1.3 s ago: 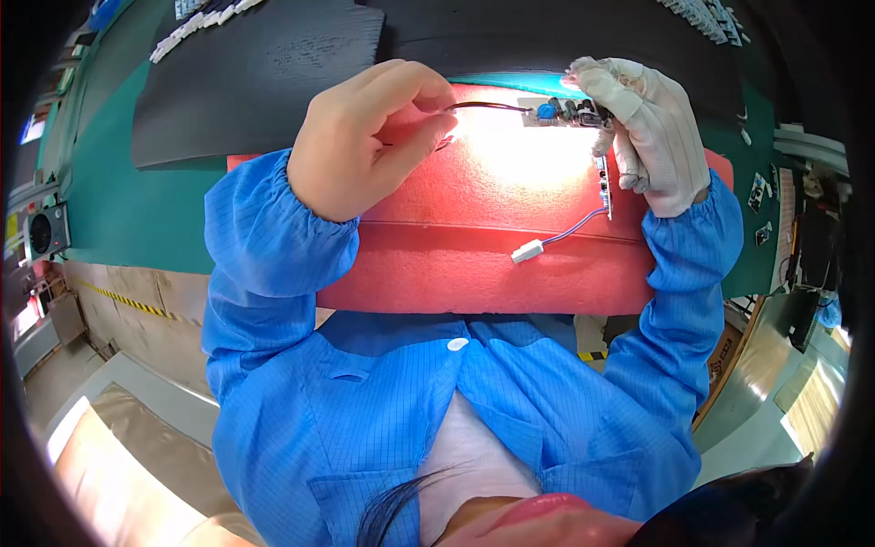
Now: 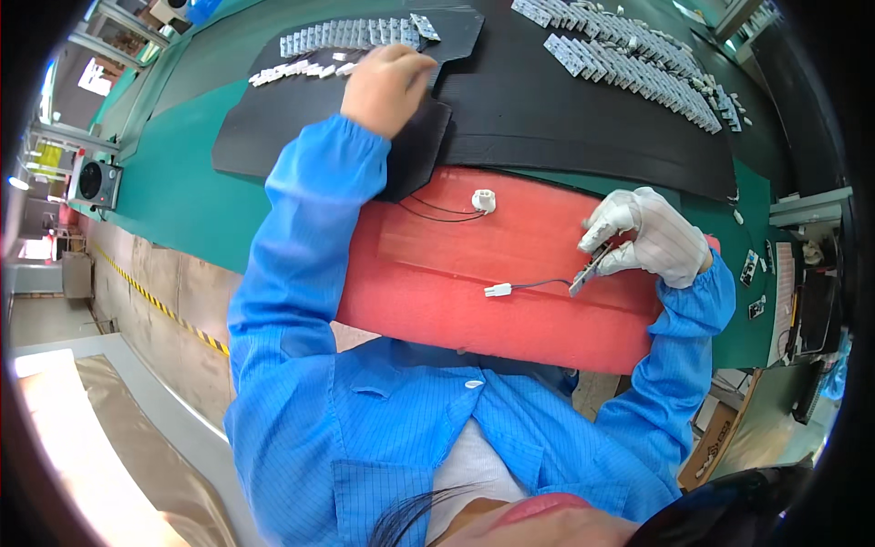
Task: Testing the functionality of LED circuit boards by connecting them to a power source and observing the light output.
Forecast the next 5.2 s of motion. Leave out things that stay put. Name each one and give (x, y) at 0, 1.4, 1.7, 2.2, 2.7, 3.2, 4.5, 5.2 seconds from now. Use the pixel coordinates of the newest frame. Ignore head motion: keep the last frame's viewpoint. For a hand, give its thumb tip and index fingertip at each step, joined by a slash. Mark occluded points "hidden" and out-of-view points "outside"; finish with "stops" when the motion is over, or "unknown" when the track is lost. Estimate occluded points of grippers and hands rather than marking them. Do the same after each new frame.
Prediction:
LED circuit board with wire lead: (592, 267) (576, 181) (566, 178) (563, 182) (567, 186) (433, 26) hidden hidden
small bunch of LED circuit boards: (726, 108) (726, 108) (726, 108) (726, 108) (726, 108) (726, 108) (726, 108) (710, 96)
left hand: (427, 77)/(435, 64) (483, 190)/(489, 178) (485, 198)/(484, 185) (487, 201)/(492, 187) (520, 197)/(524, 182) (425, 46)/(435, 36) (384, 109)/(394, 87) (359, 153)/(367, 140)
right hand: (604, 271)/(597, 245) (583, 211)/(591, 165) (594, 185)/(587, 172) (598, 173)/(584, 173) (620, 160)/(584, 169) (612, 150)/(579, 172) (687, 172)/(667, 163) (706, 87)/(723, 98)

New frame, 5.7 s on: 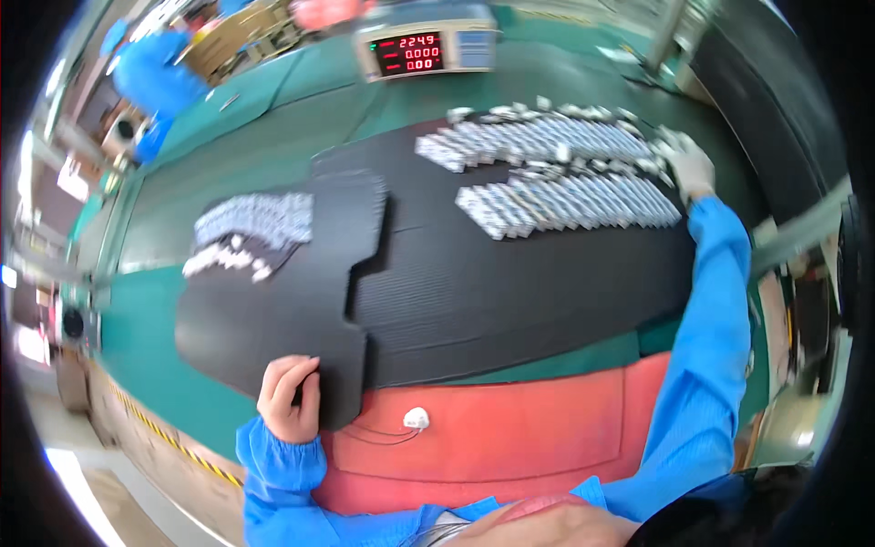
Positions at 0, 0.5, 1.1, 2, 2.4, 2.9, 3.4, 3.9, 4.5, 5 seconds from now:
small bunch of LED circuit boards: (664, 159) (646, 217) (525, 297) hidden hidden hidden hidden hidden hidden hidden
LED circuit board with wire lead: hidden hidden hidden (484, 443) (489, 430) (483, 432) (474, 423) (478, 421) (324, 244) (301, 269)
LED circuit board with wire lead: hidden hidden hidden (519, 323) (519, 323) (519, 323) (519, 323) (519, 323) (523, 317) (492, 414)
left hand: (308, 373)/(310, 363) (325, 375)/(327, 363) (449, 369)/(442, 343) (408, 403)/(410, 395) (403, 404)/(400, 403) (411, 411)/(406, 407) (413, 412)/(409, 406) (421, 410)/(419, 398) (304, 258)/(313, 239) (427, 395)/(440, 385)
right hand: (663, 147)/(672, 135) (648, 249)/(654, 178) (519, 332)/(518, 293) (499, 441)/(486, 411) (515, 422)/(515, 383) (527, 402)/(520, 380) (520, 375)/(513, 361) (528, 388)/(520, 355) (541, 313)/(546, 301) (522, 436)/(504, 409)

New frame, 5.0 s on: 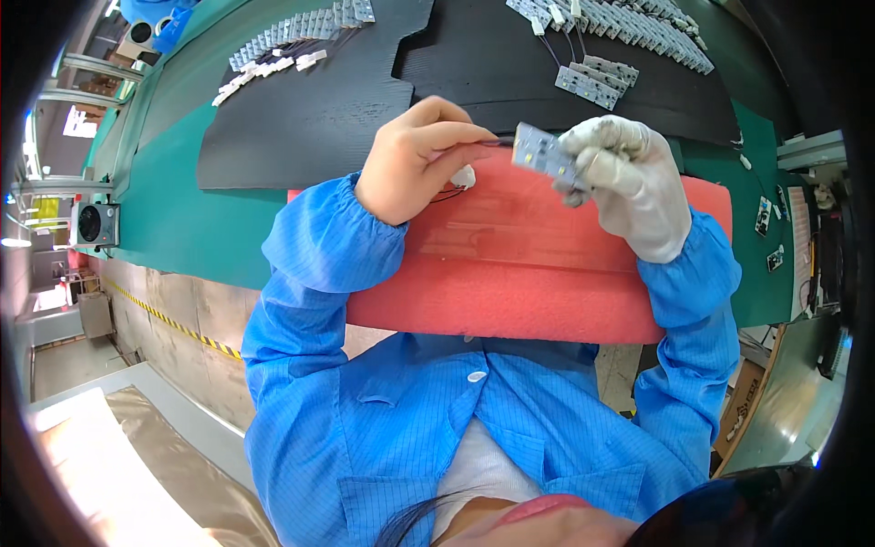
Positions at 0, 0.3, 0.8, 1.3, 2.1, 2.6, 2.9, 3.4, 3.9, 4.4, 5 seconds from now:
LED circuit board with wire lead: (550, 155) (552, 115) (554, 136) (542, 152) (540, 138) (380, 8) (397, 1) hidden hidden hidden hidden
LED circuit board with wire lead: (587, 88) (587, 88) (587, 88) (587, 88) (587, 88) (589, 87) (569, 103) (536, 126) (559, 135) (549, 154) (537, 129)
left hand: (475, 152)/(490, 138) (470, 154)/(475, 142) (462, 162)/(457, 150) (465, 170)/(459, 157) (497, 163)/(499, 155) (363, 37)/(371, 23) (431, 88)/(447, 62) (462, 159)/(464, 148) (470, 167)/(464, 154) (472, 171)/(461, 158) (478, 174)/(469, 152)
right hand: (585, 167)/(563, 145) (580, 146)/(559, 115) (573, 166)/(570, 115) (574, 132)/(564, 134) (571, 124)/(561, 114) (591, 97)/(600, 77) (579, 103)/(585, 96) (577, 132)/(545, 117) (597, 156)/(584, 106) (583, 128)/(574, 129) (585, 113)/(575, 128)

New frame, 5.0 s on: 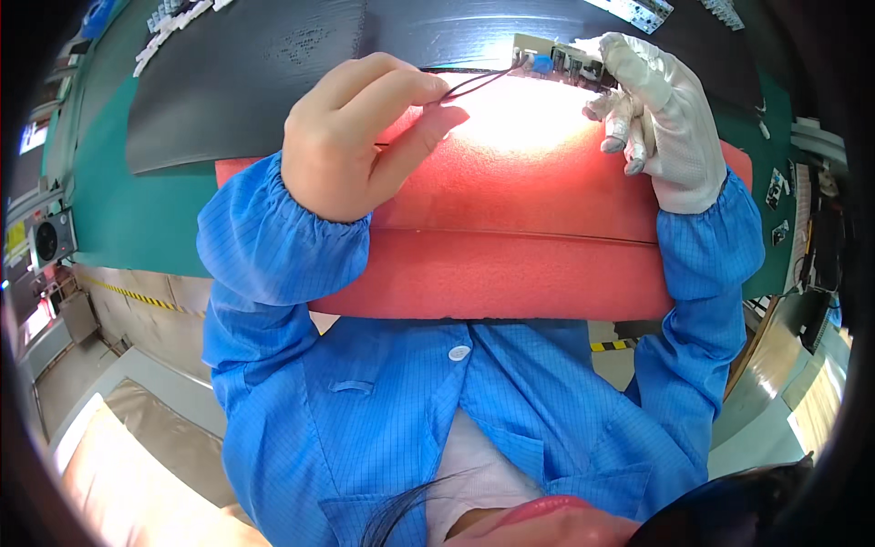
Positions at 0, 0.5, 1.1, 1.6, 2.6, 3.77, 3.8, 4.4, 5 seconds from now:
LED circuit board with wire lead: (559, 60) outside outside hidden hidden hidden hidden hidden hidden
LED circuit board with wire lead: (629, 11) (629, 11) (551, 58) (560, 38) (584, 75) (551, 52) (550, 52) outside hidden
LED circuit board with wire lead: outside outside (588, 93) (570, 73) (596, 126) (621, 150) (622, 150) (610, 138) (596, 91)
left hand: (461, 117)/(447, 88) outside (428, 59)/(459, 11) (461, 92)/(475, 73) (437, 108)/(427, 90) (454, 106)/(446, 87) (463, 103)/(456, 83) outside (474, 117)/(489, 99)
right hand: (614, 45)/(589, 59) (626, 31)/(598, 35) (618, 71)/(581, 25) (639, 41)/(559, 34) (622, 118)/(576, 51) (627, 76)/(589, 77) (634, 69)/(589, 77) (623, 36)/(584, 98) (664, 98)/(619, 63)

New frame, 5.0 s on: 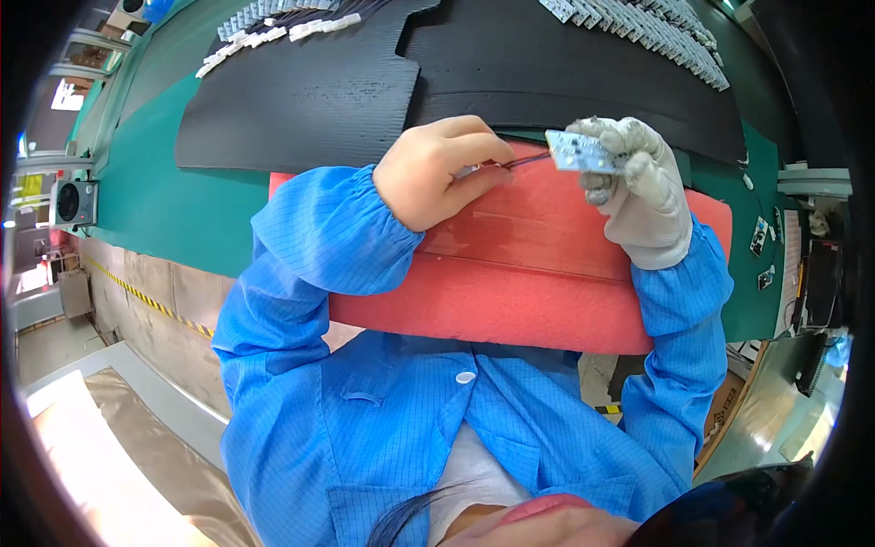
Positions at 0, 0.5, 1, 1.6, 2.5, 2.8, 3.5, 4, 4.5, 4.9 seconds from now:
LED circuit board with wire lead: (585, 153) (567, 138) (567, 134) (552, 132) (557, 145) outside hidden hidden hidden hidden
left hand: (494, 171)/(507, 157) (462, 154)/(459, 143) (466, 171)/(458, 151) (467, 170)/(463, 153) (503, 137)/(507, 131) outside (621, 291)/(655, 242) (647, 306)/(668, 293) (634, 312)/(664, 294) (648, 303)/(670, 287)
right hand: (632, 155)/(601, 131) (588, 184)/(585, 122) (595, 161)/(593, 123) (598, 123)/(578, 122) (608, 111)/(573, 117) (611, 102)/(569, 125) (602, 142)/(607, 138) (562, 173)/(563, 147) (568, 145)/(576, 128) (575, 138)/(584, 130)

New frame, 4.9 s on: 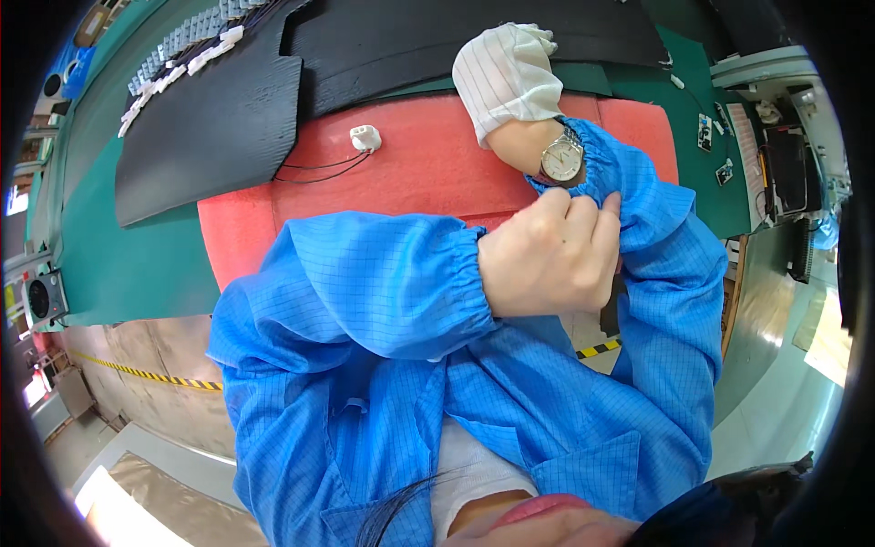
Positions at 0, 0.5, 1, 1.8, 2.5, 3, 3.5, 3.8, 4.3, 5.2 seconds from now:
large bunch of LED circuit boards: outside outside outside (496, 11) stops
LED circuit board with wire lead: hidden hidden hidden (447, 79) (462, 88) (458, 90) (449, 96) (444, 79) (428, 98) (169, 114)
left hand: (593, 217)/(610, 193) (413, 49)/(397, 42) (230, 56)/outside (386, 66)/(420, 38) (371, 122)/(368, 111) (367, 129)/(357, 119) (373, 139)/(362, 125) (371, 136)/(361, 121) (382, 140)/(382, 125) (418, 63)/(447, 39)
right hand: (475, 81)/(483, 71) (497, 16)/outside outside (464, 76)/(459, 56) (492, 121)/(480, 65) (490, 120)/(482, 55) (487, 72)/(476, 85) (488, 58)/(478, 70) (482, 64)/(476, 38) (472, 69)/(475, 54)

